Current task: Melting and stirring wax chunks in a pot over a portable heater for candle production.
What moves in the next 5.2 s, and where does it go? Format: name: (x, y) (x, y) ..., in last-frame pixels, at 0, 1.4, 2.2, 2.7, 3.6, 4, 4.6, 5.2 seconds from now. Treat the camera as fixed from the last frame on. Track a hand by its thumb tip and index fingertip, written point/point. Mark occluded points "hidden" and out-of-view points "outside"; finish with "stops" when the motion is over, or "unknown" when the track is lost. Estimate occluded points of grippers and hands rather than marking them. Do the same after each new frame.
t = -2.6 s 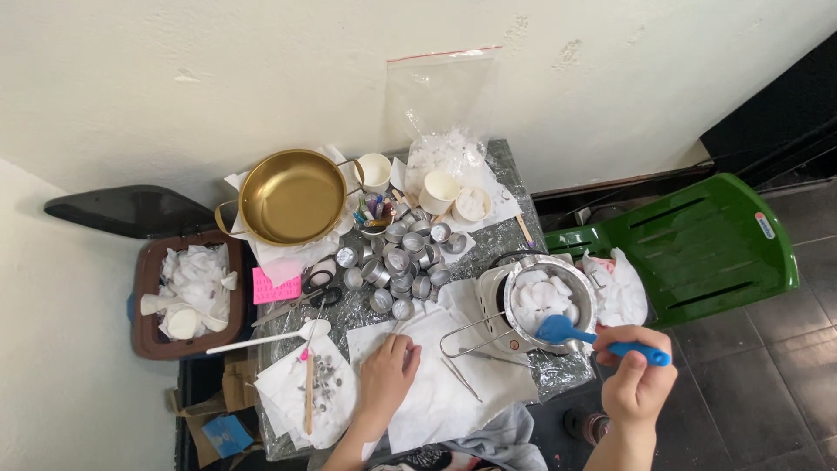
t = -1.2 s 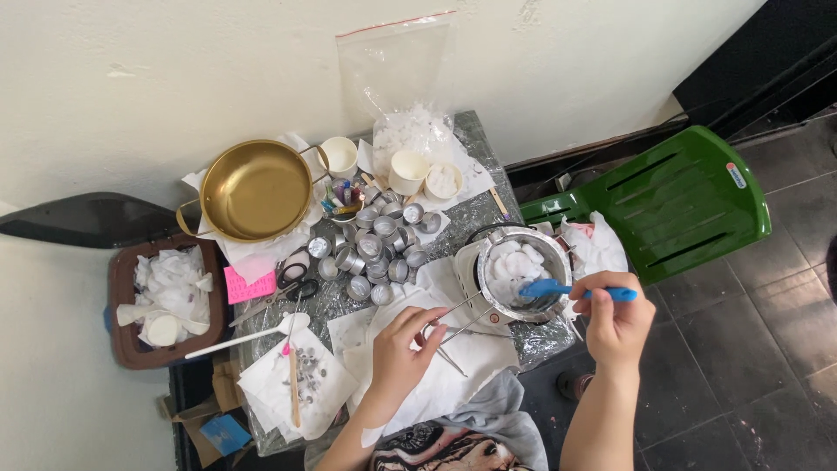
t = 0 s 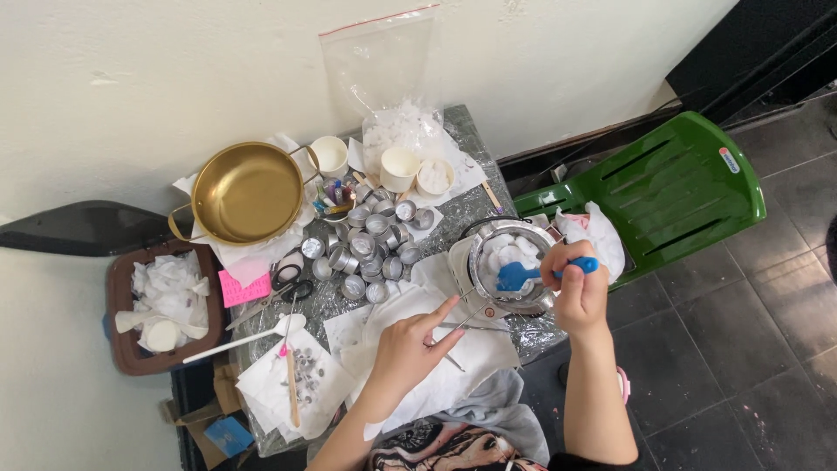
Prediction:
blue silicone spatula: (544, 272) (540, 280) (544, 266) (526, 256) (554, 297) (531, 268) (545, 278) (601, 289)
right hand: (571, 265)/(559, 267) (566, 293)/(550, 283) (601, 280)/(573, 261) (556, 261)/(538, 257) (573, 299)/(578, 294) (540, 239)/(543, 253) (573, 253)/(565, 271) (672, 316)/(646, 295)

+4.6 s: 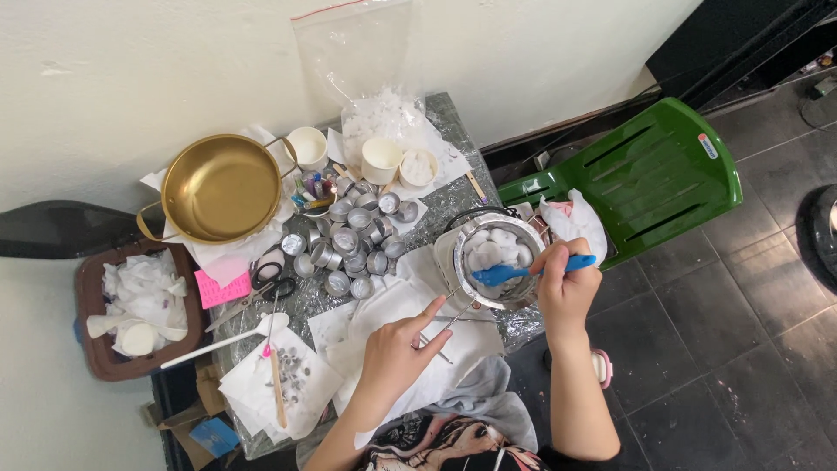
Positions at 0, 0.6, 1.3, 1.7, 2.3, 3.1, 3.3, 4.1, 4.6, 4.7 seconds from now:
blue silicone spatula: (532, 270) (588, 280) (586, 264) (563, 281) (562, 305) (550, 284) (546, 275) (498, 303) (474, 291) (471, 290)
left hand: (448, 336)/(443, 297) (448, 338)/(443, 299) (449, 336)/(444, 298) (450, 336)/(444, 298) (448, 336)/(443, 298) (450, 335)/(446, 296) (450, 335)/(445, 295) (500, 327)/(516, 297) (477, 306)/(478, 289) (473, 304)/(473, 287)
right hand: (560, 244)/(552, 262) (658, 305)/(632, 285) (649, 258)/(631, 268) (618, 294)/(602, 283) (597, 318)/(588, 305) (573, 290)/(569, 286) (565, 270)/(562, 273) (491, 363)/(531, 323) (524, 307)/(536, 297) (523, 308)/(540, 295)

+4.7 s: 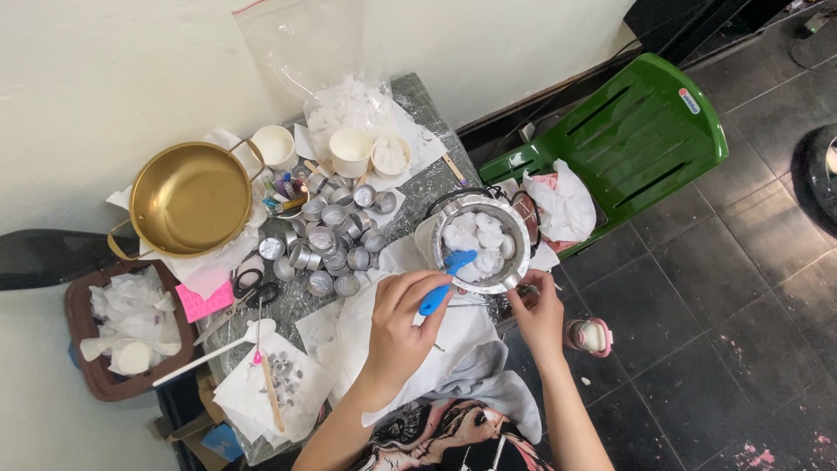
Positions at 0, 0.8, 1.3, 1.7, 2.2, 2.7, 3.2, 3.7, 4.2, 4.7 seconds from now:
blue silicone spatula: (445, 281) (488, 280) (526, 239) (526, 227) (532, 217) (537, 227) (582, 288) (584, 268) (571, 263) (602, 271)
left hand: (449, 296)/(446, 278) (485, 314)/(474, 276) (438, 315)/(421, 282) (436, 310)/(419, 283) (437, 307)/(417, 281) (439, 309)/(420, 283) stops
right hand: (510, 291)/(526, 276) (490, 290)/(488, 277) (551, 249)/(546, 244) (560, 224)/(553, 223) (572, 201)/(564, 203) (582, 217)/(574, 217) (641, 299)/(630, 286) (635, 280)/(627, 269) (603, 279)/(606, 266) (651, 269)/(653, 259)

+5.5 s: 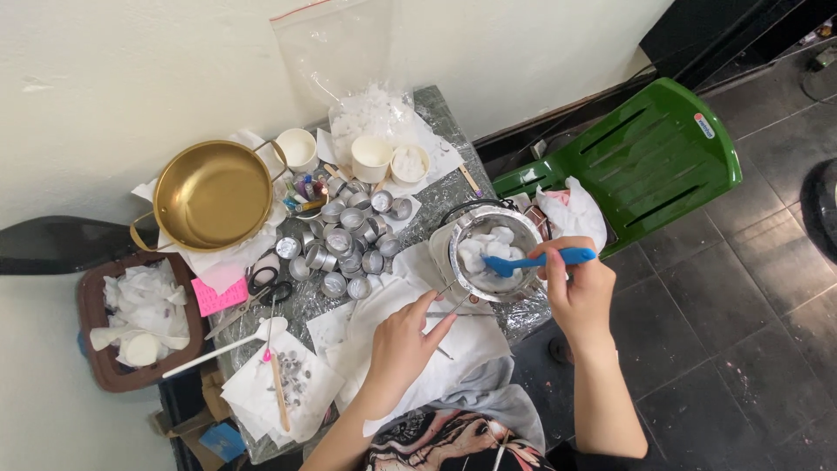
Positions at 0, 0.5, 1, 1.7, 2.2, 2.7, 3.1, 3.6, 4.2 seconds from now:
blue silicone spatula: (536, 262) (532, 241) (563, 265) (531, 261) (522, 250) (510, 251) (556, 255) (527, 261) (575, 260)
right hand: (551, 248)/(547, 249) (542, 220)/(545, 228) (590, 258)/(585, 252) (542, 249)/(543, 258) (529, 232)/(526, 239) (510, 234)/(513, 237) (581, 234)/(571, 242) (537, 236)/(533, 258) (632, 249)/(596, 258)

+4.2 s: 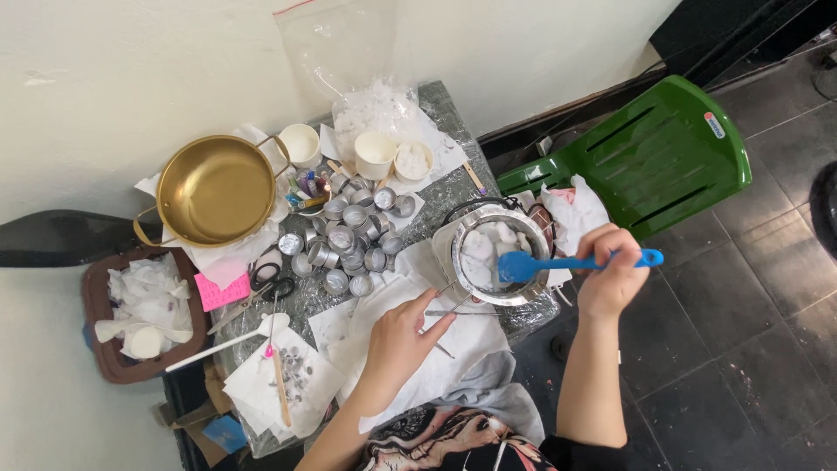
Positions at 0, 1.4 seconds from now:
blue silicone spatula: (578, 263) (543, 270)
right hand: (636, 253)/(599, 261) (546, 248)/(558, 257)

